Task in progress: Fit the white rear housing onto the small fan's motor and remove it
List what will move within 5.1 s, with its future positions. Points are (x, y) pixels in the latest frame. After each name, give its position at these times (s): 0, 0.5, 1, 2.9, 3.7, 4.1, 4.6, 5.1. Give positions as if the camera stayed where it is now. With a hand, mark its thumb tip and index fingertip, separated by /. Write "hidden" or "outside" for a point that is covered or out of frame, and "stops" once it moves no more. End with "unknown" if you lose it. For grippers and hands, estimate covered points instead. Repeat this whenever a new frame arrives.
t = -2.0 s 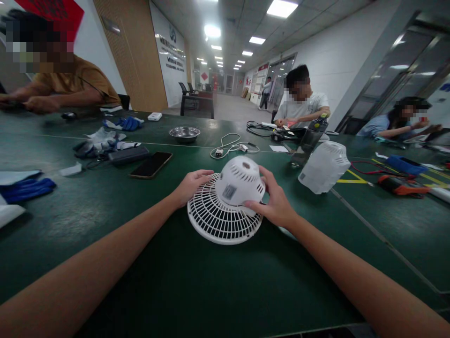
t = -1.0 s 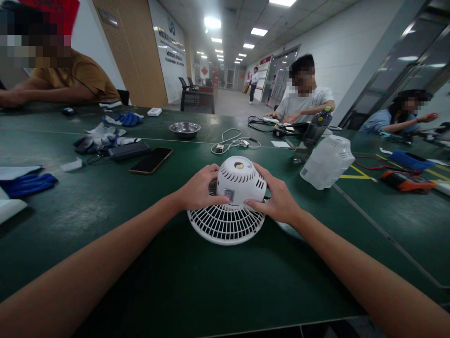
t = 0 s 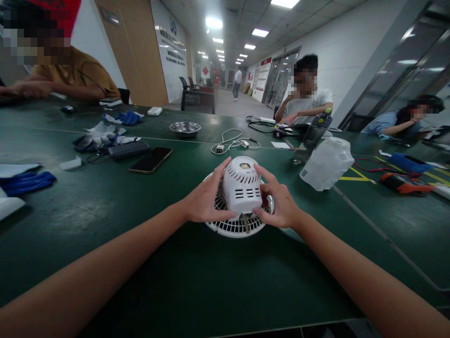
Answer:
white round fan grille with motor: (236, 205) (238, 206) (232, 197) (238, 178) stops
small white domed rear motor housing: (242, 185) (242, 185) (248, 179) (287, 165) (290, 174) (290, 174) hidden hidden
large white plastic fan body shell: (326, 163) (326, 163) (326, 163) (326, 163) (332, 165) (340, 144) (313, 154) (325, 156)
left hand: (234, 217)/(231, 157) (234, 219)/(235, 160) (218, 176)/(221, 161) (222, 179)/(219, 176) stops
right hand: (253, 212)/(253, 165) (253, 212)/(250, 171) (261, 199)/(266, 158) (279, 177)/(294, 157) (320, 174)/(346, 163) (317, 160)/(341, 158) (300, 166)/(324, 157) unknown

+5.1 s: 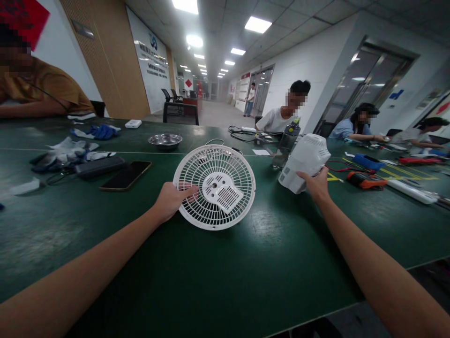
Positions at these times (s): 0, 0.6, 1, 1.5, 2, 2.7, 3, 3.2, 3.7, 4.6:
white round fan grille with motor: (214, 187) (214, 187) (215, 187) (216, 186) (214, 184) (208, 203) (209, 205) (209, 207) (210, 207) (207, 223)
small white domed rear motor housing: hidden hidden (269, 159) hidden hidden (241, 171) (241, 171) (243, 173) (241, 169) (217, 193)
large white plastic fan body shell: (292, 162) (304, 164) (295, 169) stops
left hand: (198, 188)/(198, 188) (198, 188)/(197, 187) (199, 188)/(197, 187) (198, 189)/(197, 187) (196, 184)/(195, 187) (189, 180)/(196, 184) (192, 183)/(198, 184) (192, 182)/(197, 182) (192, 182)/(193, 178) (207, 210)/(209, 186)

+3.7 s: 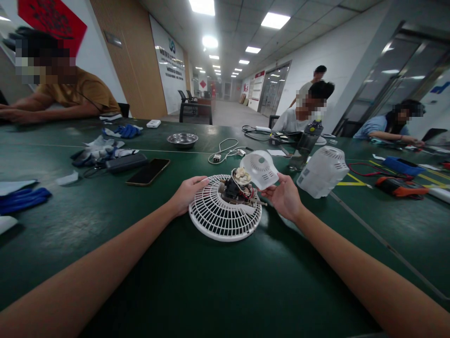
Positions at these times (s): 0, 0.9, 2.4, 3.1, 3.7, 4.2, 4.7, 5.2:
white round fan grille with motor: (226, 207) (225, 223) (233, 212) (234, 212) (231, 210) (227, 207) (228, 208) (234, 188)
small white domed rear motor housing: (259, 170) (238, 194) (239, 194) (238, 194) (240, 193) (238, 186) (242, 186) (256, 169)
left hand: (209, 181)/(210, 177) (226, 210)/(227, 186) (231, 220)/(227, 171) (231, 228)/(231, 173) (207, 177)/(210, 176) (202, 180)/(197, 195) (200, 182)/(199, 195) (192, 169)/(200, 181)
right hand: (276, 174)/(266, 174) (246, 212)/(247, 176) (248, 218)/(250, 174) (249, 219)/(245, 179) (243, 215)/(250, 176) (259, 196)/(256, 170) (245, 212)/(253, 169) (259, 187)/(262, 168)

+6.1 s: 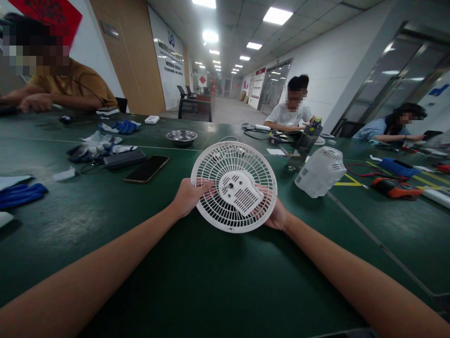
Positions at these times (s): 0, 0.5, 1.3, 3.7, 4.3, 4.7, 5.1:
white round fan grille with motor: (234, 187) (235, 190) (235, 190) (233, 189) (235, 181) (224, 201) (222, 205)
small white domed rear motor housing: (247, 185) (270, 170) (285, 177) (285, 177) (285, 177) (285, 177) (255, 174)
left hand: (213, 183)/(214, 183) (215, 184)/(214, 183) (214, 182)/(212, 183) (215, 183)/(212, 184) (206, 173)/(209, 176) (198, 168)/(211, 180) (207, 180)/(213, 182)
right hand: (252, 187)/(250, 189) (266, 181)/(276, 165) (310, 175)/(337, 161) unknown

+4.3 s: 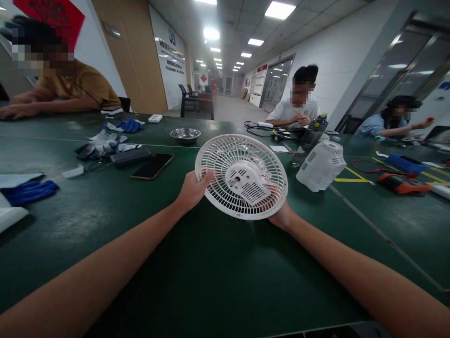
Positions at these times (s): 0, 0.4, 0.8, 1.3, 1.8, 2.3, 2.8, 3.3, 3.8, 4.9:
white round fan grille with motor: (241, 177) (230, 196) (228, 200) (227, 199) (232, 203) (231, 214) (231, 213) (232, 210) stops
small white domed rear motor housing: (290, 173) (290, 173) (259, 170) (270, 164) (244, 182) (244, 185) (243, 185) (245, 188) (242, 189) (240, 190)
left hand: (213, 169)/(215, 172) (204, 164)/(217, 176) (212, 175)/(219, 177) (213, 175)/(218, 177) (223, 184)/(224, 169) (233, 202)/(230, 184) (233, 204)/(231, 182) (228, 193)/(230, 179) (238, 220)/(232, 159) (233, 229)/(238, 171)
right hand: (262, 180)/(253, 181) (252, 196)/(257, 174) (260, 181)/(265, 165) (287, 162)/(272, 167) (252, 198)/(257, 165) (252, 200)/(252, 165) (249, 204)/(249, 166) (248, 208)/(255, 164) (253, 215)/(249, 173) (251, 216)/(245, 176)

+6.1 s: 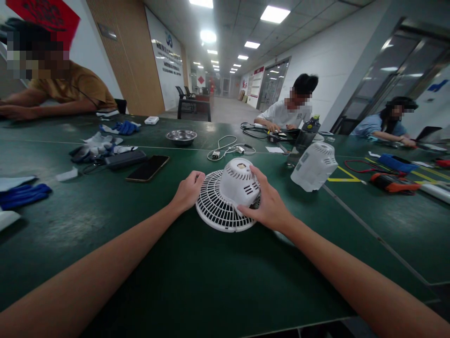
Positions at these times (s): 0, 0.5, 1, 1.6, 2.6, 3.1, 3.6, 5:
white round fan grille with motor: (229, 201) (230, 191) (234, 185) stops
small white domed rear motor housing: (240, 184) (255, 168) (248, 183) (282, 175) hidden hidden hidden hidden
large white plastic fan body shell: (314, 166) (314, 166) (314, 166) (314, 166) (296, 161) (317, 161) (319, 162) (312, 167)
left hand: (205, 173)/(206, 178) (193, 164)/(204, 165) (214, 180)/(215, 181) stops
right hand: (242, 208)/(251, 164) (253, 189)/(265, 163) (254, 184)/(248, 189) (278, 181)/(285, 167) (289, 165)/(312, 157) (311, 166)/(335, 159) (324, 161)/(339, 154) (253, 184)/(248, 184)

